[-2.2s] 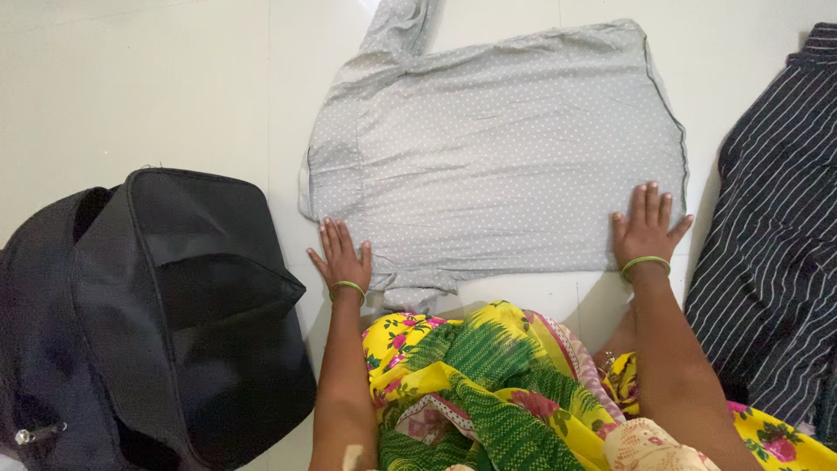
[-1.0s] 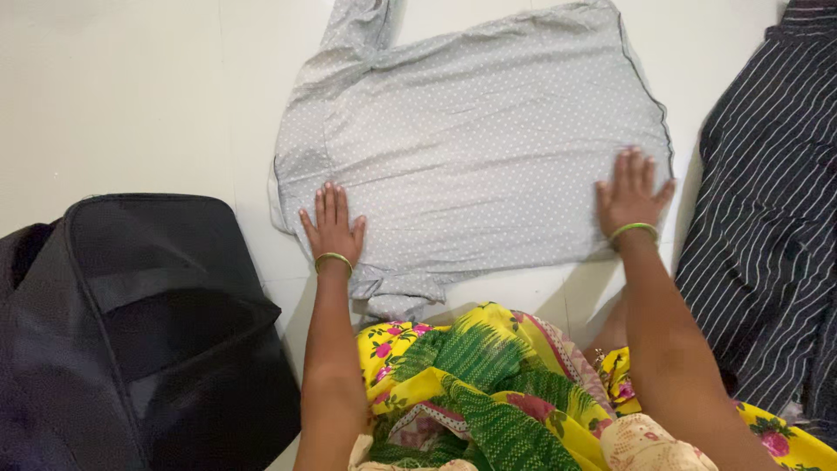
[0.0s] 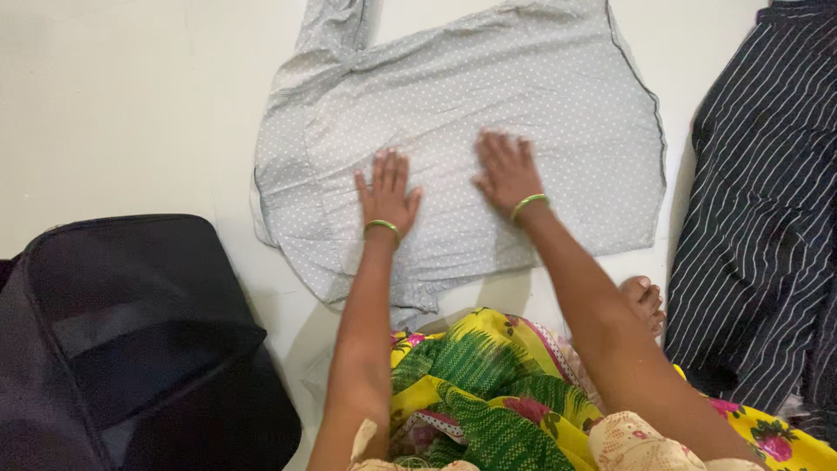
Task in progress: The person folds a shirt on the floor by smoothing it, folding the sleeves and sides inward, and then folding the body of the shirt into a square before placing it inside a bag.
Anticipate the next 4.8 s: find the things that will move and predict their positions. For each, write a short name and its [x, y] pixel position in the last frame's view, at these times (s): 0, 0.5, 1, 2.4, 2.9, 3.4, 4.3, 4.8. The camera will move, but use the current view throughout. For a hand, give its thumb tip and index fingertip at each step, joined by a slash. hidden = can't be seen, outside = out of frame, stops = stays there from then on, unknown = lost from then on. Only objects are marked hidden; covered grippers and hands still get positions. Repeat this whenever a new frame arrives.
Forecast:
light grey polka-dot shirt: [458, 147] [458, 147] [458, 147] [455, 162] [449, 155] [440, 139] [443, 130] [446, 133]
left hand: [419, 188]/[401, 154] [341, 210]/[314, 185] [439, 242]/[430, 202] [350, 297]/[352, 304] [371, 279]/[369, 283] [310, 205]/[299, 197] [326, 252]/[295, 235] [270, 157]/[261, 162]
right hand: [475, 177]/[479, 138] [615, 151]/[645, 119] [462, 238]/[462, 199] [599, 246]/[588, 210] [613, 234]/[598, 216] [605, 169]/[601, 165] [600, 151]/[597, 127] [586, 168]/[582, 147]

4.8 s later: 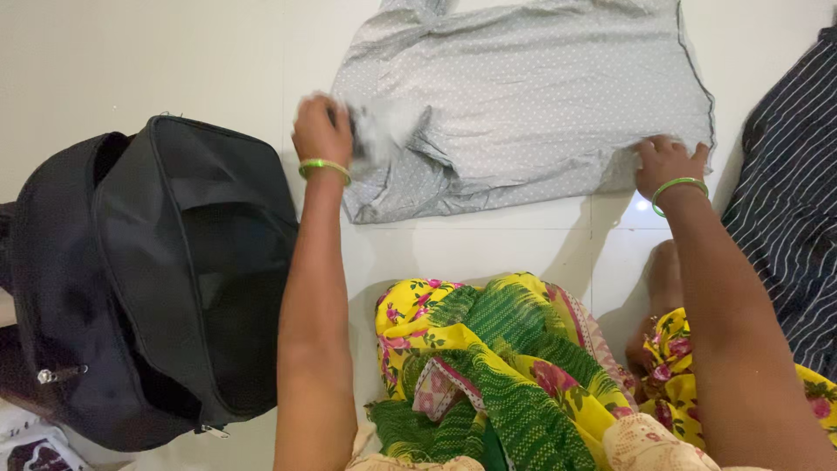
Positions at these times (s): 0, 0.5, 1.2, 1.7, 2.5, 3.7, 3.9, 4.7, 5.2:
left hand: [343, 103]/[333, 106] [393, 177]/[371, 164] [379, 136]/[371, 130] [367, 181]/[361, 181] [399, 158]/[369, 147] [457, 189]/[454, 164] [445, 198]/[442, 163] [386, 211]/[371, 180] [441, 212]/[438, 175]
right hand: [642, 171]/[641, 149] [641, 157]/[634, 132] [646, 132]/[646, 130] [658, 142]/[686, 115] [649, 147]/[652, 138] [489, 194]/[487, 163] [522, 183]/[532, 144] [616, 167]/[637, 128] [529, 192]/[535, 154]

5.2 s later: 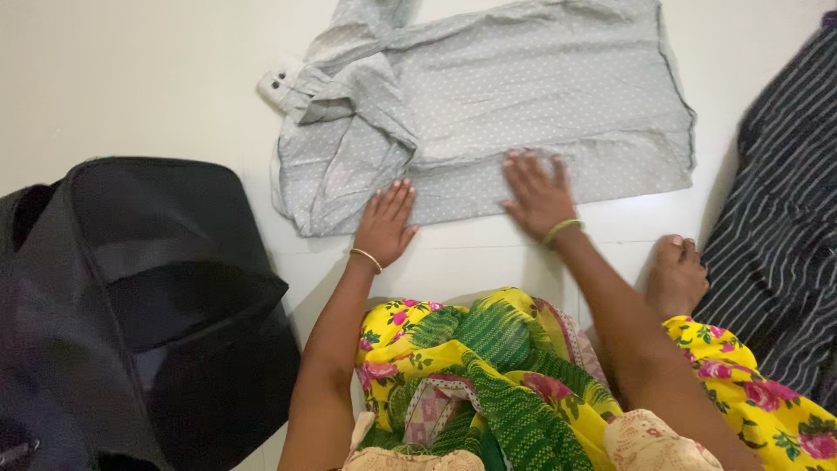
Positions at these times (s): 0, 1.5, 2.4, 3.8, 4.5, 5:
left hand: [416, 227]/[410, 189] [302, 226]/[301, 224] [301, 231]/[296, 230] [288, 229]/[278, 219] [292, 239]/[287, 232] [295, 231]/[302, 237]
right hand: [503, 202]/[507, 162] [609, 182]/[630, 144] [659, 170]/[675, 161] [669, 161]/[678, 158] [668, 183]/[679, 180] [668, 184]/[683, 176]

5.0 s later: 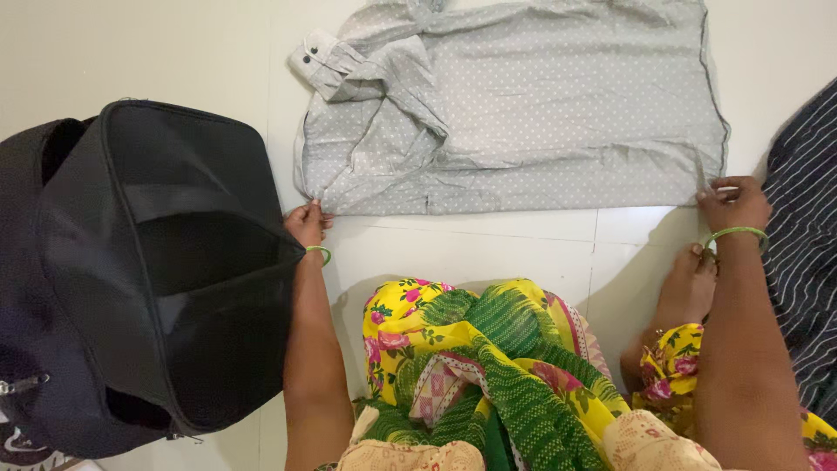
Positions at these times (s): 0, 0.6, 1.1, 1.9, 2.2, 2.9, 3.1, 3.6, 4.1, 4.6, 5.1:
left hand: [315, 202]/[321, 209] [305, 199]/[310, 217] [306, 215]/[304, 216] [434, 199]/[441, 165] [434, 198]/[442, 166] [460, 213]/[469, 173] [409, 212]/[408, 174] [379, 208]/[358, 173] [446, 208]/[433, 162] [388, 198]/[357, 168] [359, 168]/[333, 149]
right hand: [700, 196]/[717, 189] [700, 198]/[724, 187] [717, 187]/[738, 176] [573, 181]/[589, 139] [636, 174]/[664, 132] [514, 196]/[514, 158] [587, 182]/[598, 143] [641, 182]/[669, 145] [479, 216]/[475, 177] [619, 173]/[645, 138] [614, 178]/[643, 143]

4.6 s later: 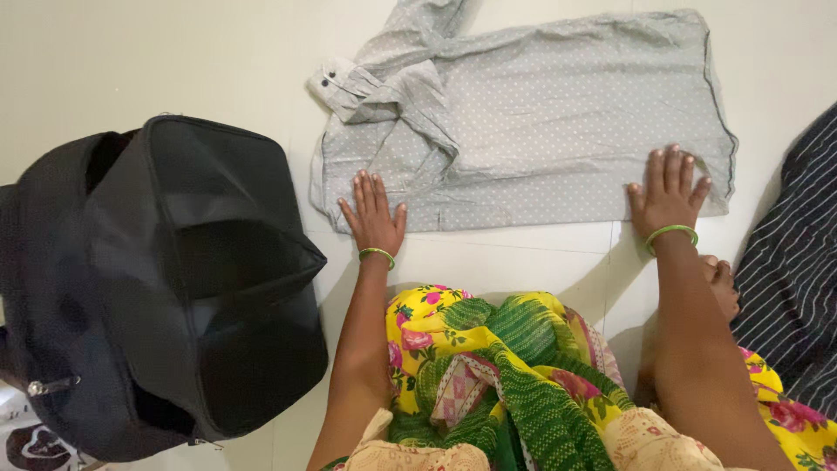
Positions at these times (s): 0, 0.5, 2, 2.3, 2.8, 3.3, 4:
left hand: [402, 206]/[373, 177] [374, 176]/[351, 158] [489, 198]/[500, 185] [408, 193]/[407, 177] [419, 215]/[419, 189] [455, 201]/[447, 166] [376, 183]/[351, 183]
right hand: [631, 185]/[657, 152] [627, 190]/[655, 156] [659, 142]/[622, 142] [640, 138]/[633, 144] [608, 7]/[609, 6] [722, 41]/[716, 38] [752, 174]/[724, 159]

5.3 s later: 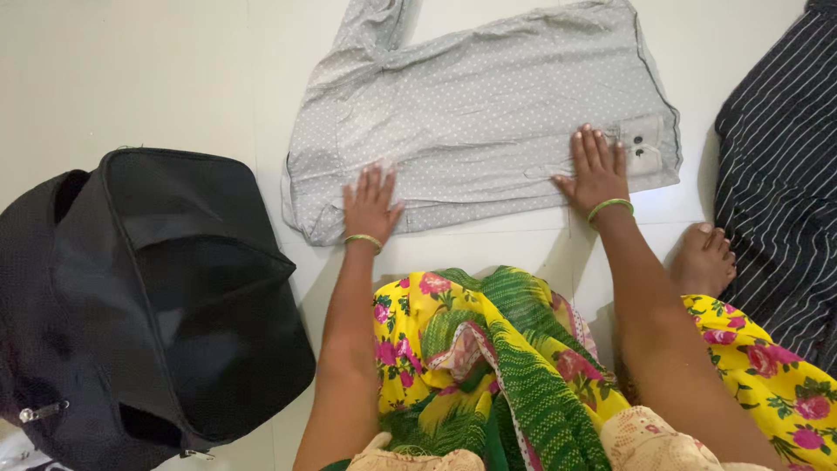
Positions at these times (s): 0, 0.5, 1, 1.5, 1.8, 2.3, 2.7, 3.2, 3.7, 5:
left hand: [403, 206]/[390, 171] [388, 217]/[374, 185] [389, 223]/[376, 191] [408, 204]/[409, 175] [405, 214]/[406, 181] [385, 226]/[373, 195] [367, 281]/[360, 257] [375, 286]/[362, 263] [375, 247]/[357, 226] [366, 209]/[344, 179]
right hand: [553, 174]/[577, 132] [563, 182]/[588, 140] [563, 188]/[589, 146] [476, 203]/[483, 161] [485, 199]/[492, 157] [543, 190]/[557, 147] [541, 222]/[556, 180] [571, 221]/[588, 180] [562, 221]/[584, 177] [591, 189]/[609, 148]

